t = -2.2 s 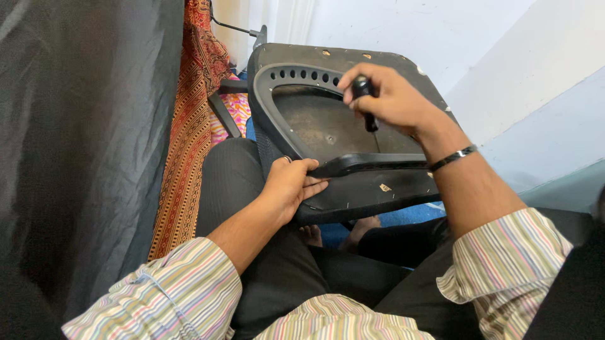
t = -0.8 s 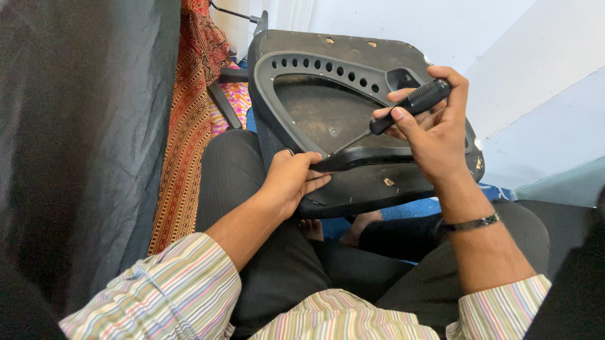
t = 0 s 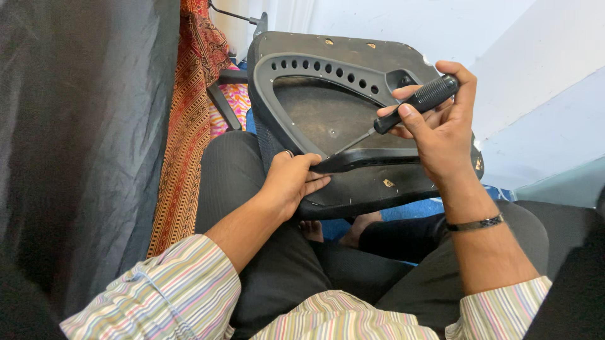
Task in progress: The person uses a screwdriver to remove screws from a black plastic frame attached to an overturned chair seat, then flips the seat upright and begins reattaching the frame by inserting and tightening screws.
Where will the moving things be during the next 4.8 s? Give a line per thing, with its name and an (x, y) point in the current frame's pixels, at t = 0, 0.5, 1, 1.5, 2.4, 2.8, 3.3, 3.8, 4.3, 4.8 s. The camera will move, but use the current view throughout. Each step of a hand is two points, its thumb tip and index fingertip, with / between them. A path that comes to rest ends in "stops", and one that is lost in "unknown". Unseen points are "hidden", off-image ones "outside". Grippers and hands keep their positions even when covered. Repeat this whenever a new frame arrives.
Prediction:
black-handled screwdriver: (392, 120) (387, 117) (384, 113) (379, 112) (385, 113) (383, 111) (377, 108) (372, 106) (377, 117) (373, 113)
right hand: (401, 106)/(437, 64) (388, 107)/(425, 66) (385, 100)/(409, 65) (396, 75)/(404, 83) (388, 103)/(396, 77) (387, 103)/(394, 75) (383, 96)/(393, 68) (382, 85)/(386, 65) (388, 111)/(396, 96) (378, 95)/(385, 81)

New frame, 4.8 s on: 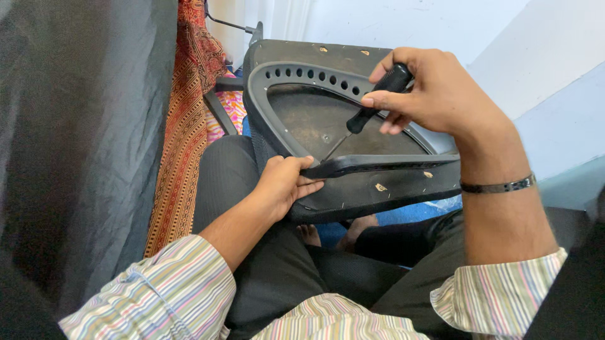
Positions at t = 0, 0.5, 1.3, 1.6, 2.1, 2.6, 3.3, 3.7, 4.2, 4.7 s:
black-handled screwdriver: (365, 113) (364, 109) (371, 120) (361, 111) (359, 111) (361, 109) (358, 105) (441, 58) (468, 120) (475, 134)
black plastic armrest frame: (344, 126) (346, 124) (342, 125) (344, 124) (346, 120) (343, 122) (346, 120) (348, 120) (357, 115) (443, 110)
left hand: (310, 157)/(313, 162) (310, 155)/(310, 160) (307, 156)/(309, 162) (307, 155)/(304, 160) (311, 152)/(311, 160) (310, 153)/(313, 160) (309, 151)/(307, 157) (309, 145)/(310, 154) (312, 131)/(314, 145) (378, 114)/(392, 134)
right hand: (368, 96)/(375, 82) (362, 88)/(379, 73) (378, 99)/(391, 93) (360, 96)/(368, 77) (366, 94)/(363, 66) (371, 96)/(369, 51) (359, 88)/(368, 48) (460, 40)/(492, 8) (435, 125)/(452, 119) (511, 119)/(539, 92)

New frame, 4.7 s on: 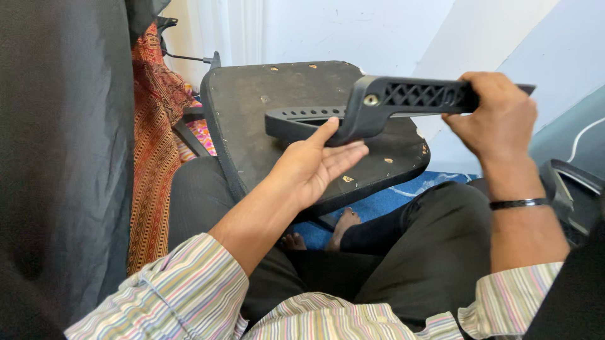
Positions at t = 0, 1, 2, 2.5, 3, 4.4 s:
black-handled screwdriver: (422, 126) (438, 144) (410, 163) (423, 174) (425, 175) (434, 178)
black plastic armrest frame: (388, 109) (390, 176) (348, 193) (347, 191) (349, 190) (365, 186)
black chair seat: (310, 135) (308, 124) (315, 126) stops
left hand: (330, 121)/(348, 137) (271, 215)/(289, 157) (275, 156)/(240, 126) (255, 133)/(206, 106) (256, 134)/(209, 108) (304, 203)/(299, 164)
right hand: (447, 108)/(463, 83) (437, 168)/(431, 139) (391, 188)/(391, 158) (408, 203)/(417, 174) (410, 204)/(415, 175) (414, 200)/(419, 181)

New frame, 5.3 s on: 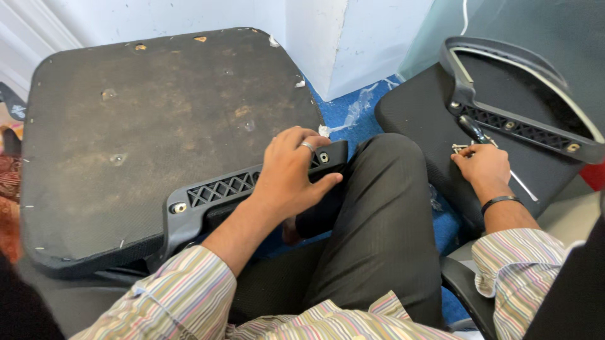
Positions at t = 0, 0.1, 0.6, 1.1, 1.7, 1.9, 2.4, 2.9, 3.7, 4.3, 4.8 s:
black-handled screwdriver: (400, 131) (407, 129) (441, 120) (450, 131) (434, 134) (429, 134) (414, 137) (361, 150) (264, 171) (264, 172) (245, 169)
black plastic armrest frame: (241, 194) (244, 191) (238, 191) (238, 191) (238, 191) (238, 191) (205, 214) (148, 248) (113, 293) (85, 322) (90, 319)
silver screw: hidden hidden (412, 115) (381, 129) (274, 116) (239, 131) hidden hidden hidden hidden hidden
silver screw: hidden hidden hidden hidden hidden hidden (354, 112) (296, 129) (204, 175) (213, 179) (213, 179)
left hand: (336, 179)/(326, 142) (340, 179)/(330, 143) (361, 140)/(353, 132) (374, 121)/(377, 121) (264, 118)/(266, 102) (243, 113)/(250, 101) (307, 191)/(288, 160) (226, 219)/(192, 176) (173, 264)/(139, 221) (185, 278)/(146, 247) (199, 255)/(157, 222)
right hand: (454, 158)/(462, 153) (456, 156)/(461, 155) (420, 120)/(422, 113) (413, 118)/(411, 115) (448, 141)/(452, 138) (440, 123)/(447, 120) (362, 115)/(364, 113) (310, 137)/(308, 135) (221, 180)/(221, 179) (226, 184)/(227, 183) (226, 185)/(227, 182)

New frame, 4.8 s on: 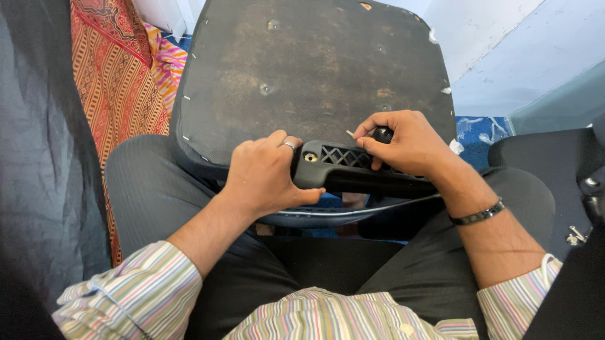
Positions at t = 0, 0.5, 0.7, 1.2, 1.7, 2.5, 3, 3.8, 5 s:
black-handled screwdriver: (385, 136) (382, 139) (371, 148) (368, 151) (371, 150) (381, 156) (377, 155) (362, 152) (329, 142)
black plastic armrest frame: (364, 181) (372, 184) (371, 181) (362, 189) (358, 192) (357, 191) (354, 191) (352, 197) (362, 205)
silver screw: (351, 134) (351, 125) (341, 137) (338, 139) (334, 137) (325, 155) (320, 156) (311, 163) hidden
left hand: (321, 191)/(297, 149) (332, 201)/(304, 150) (330, 207)/(307, 145) (308, 177)/(288, 133) (316, 208)/(305, 144) (316, 199)/(306, 145) (316, 194)/(311, 143) stops
right hand: (362, 143)/(360, 141) (361, 138)/(357, 132) (355, 151)/(349, 142) (347, 176)/(344, 140) (348, 168)/(344, 138) (343, 152)/(340, 148) (338, 154)/(337, 151) (323, 154)/(325, 158) (309, 153)/(321, 146)

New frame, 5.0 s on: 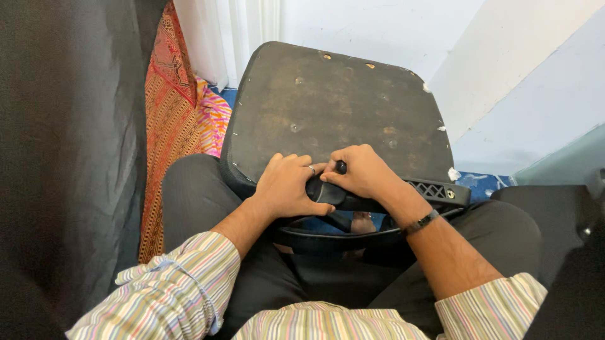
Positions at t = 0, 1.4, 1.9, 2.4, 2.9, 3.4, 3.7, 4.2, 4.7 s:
black-handled screwdriver: (341, 168) (350, 169) (388, 151) (504, 162) (528, 234) (518, 225) (514, 224) (520, 222) (511, 190)
black plastic armrest frame: (369, 206) (375, 200) (360, 187) (360, 197) (356, 201) (358, 198) (356, 197) (364, 196) (363, 189)
black chair seat: (337, 125) (337, 125) (344, 110) (356, 118) (363, 121) stops
left hand: (331, 214)/(327, 169) (331, 211)/(326, 166) (320, 191)/(325, 149) (304, 191)/(320, 149) (296, 190)/(316, 149) (306, 191)/(315, 148) (305, 189)/(313, 146) (301, 121)/(310, 111) (451, 174)/(456, 121)
right hand: (324, 176)/(334, 172) (331, 182)/(339, 167) (370, 154)/(373, 138) (471, 188)/(485, 167) (451, 245)/(460, 211) (429, 234)/(454, 205) (428, 227)/(452, 204) (436, 204)/(462, 191) (463, 171)/(461, 163)

